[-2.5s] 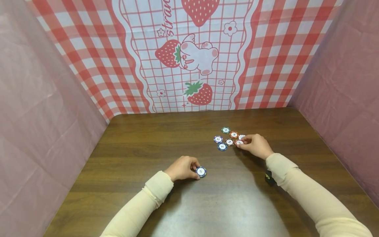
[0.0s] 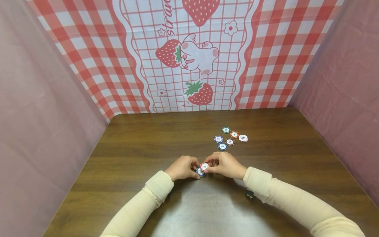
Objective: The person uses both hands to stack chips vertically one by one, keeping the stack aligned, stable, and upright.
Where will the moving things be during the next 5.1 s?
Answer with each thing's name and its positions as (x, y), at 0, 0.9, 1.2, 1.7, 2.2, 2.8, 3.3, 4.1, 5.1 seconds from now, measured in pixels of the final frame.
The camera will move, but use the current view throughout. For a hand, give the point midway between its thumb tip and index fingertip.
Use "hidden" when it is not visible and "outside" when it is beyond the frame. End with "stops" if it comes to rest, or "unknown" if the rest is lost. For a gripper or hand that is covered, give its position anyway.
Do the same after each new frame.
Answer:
right hand: (208, 167) (204, 171) (205, 171) (204, 171) (204, 171) (204, 172) (205, 169) (216, 144) (244, 132)

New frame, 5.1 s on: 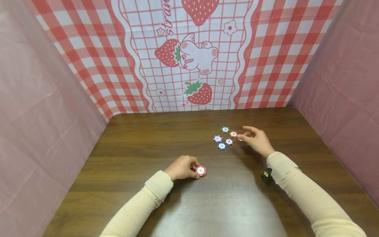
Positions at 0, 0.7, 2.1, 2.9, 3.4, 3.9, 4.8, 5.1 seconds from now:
white poker chip: (241, 139) (241, 139) (242, 138) (242, 139) (242, 137) (238, 135) (224, 144) (218, 150)
right hand: (244, 132) (246, 136) (245, 138) (244, 139) (244, 137) (242, 135) (227, 145) (222, 151)

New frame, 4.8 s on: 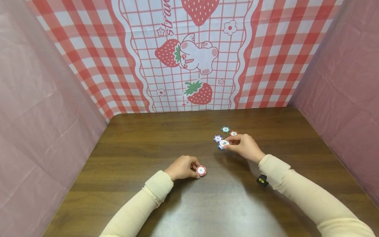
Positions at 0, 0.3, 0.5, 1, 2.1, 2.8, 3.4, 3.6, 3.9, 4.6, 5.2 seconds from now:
white poker chip: (224, 144) (218, 150) (215, 154) (209, 163) (203, 170) stops
right hand: (227, 145) (222, 151) (218, 155) (212, 163) (206, 172) (205, 172) (204, 171) (204, 172) (203, 172) (206, 163) (217, 143)

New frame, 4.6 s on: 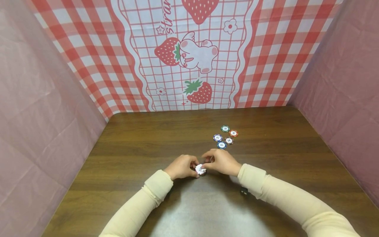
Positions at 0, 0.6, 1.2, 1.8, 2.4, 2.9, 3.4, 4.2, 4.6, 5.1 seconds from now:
right hand: (205, 162) (217, 143) (229, 137) (234, 139) (233, 139) (232, 140) (232, 141) (233, 142) (235, 142) (233, 137)

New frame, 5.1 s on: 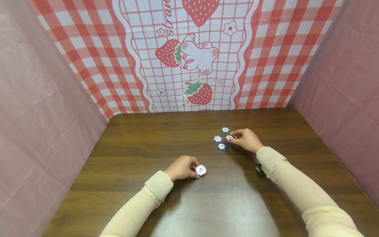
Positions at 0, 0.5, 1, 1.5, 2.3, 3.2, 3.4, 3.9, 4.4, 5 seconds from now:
brown poker chip: (229, 138) (225, 137) (219, 141) (211, 152) (204, 164) (202, 168) stops
right hand: (233, 138) (229, 138) (223, 142) (215, 152) (208, 164) (205, 169) stops

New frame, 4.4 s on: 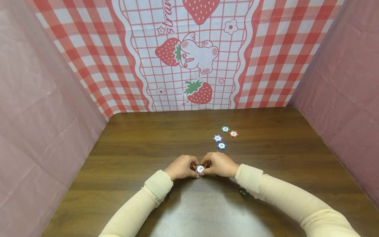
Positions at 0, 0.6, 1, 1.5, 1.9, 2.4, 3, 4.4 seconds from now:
right hand: (204, 170) (204, 168) (207, 158) (213, 146) (221, 141) (225, 141) (225, 144) (224, 145)

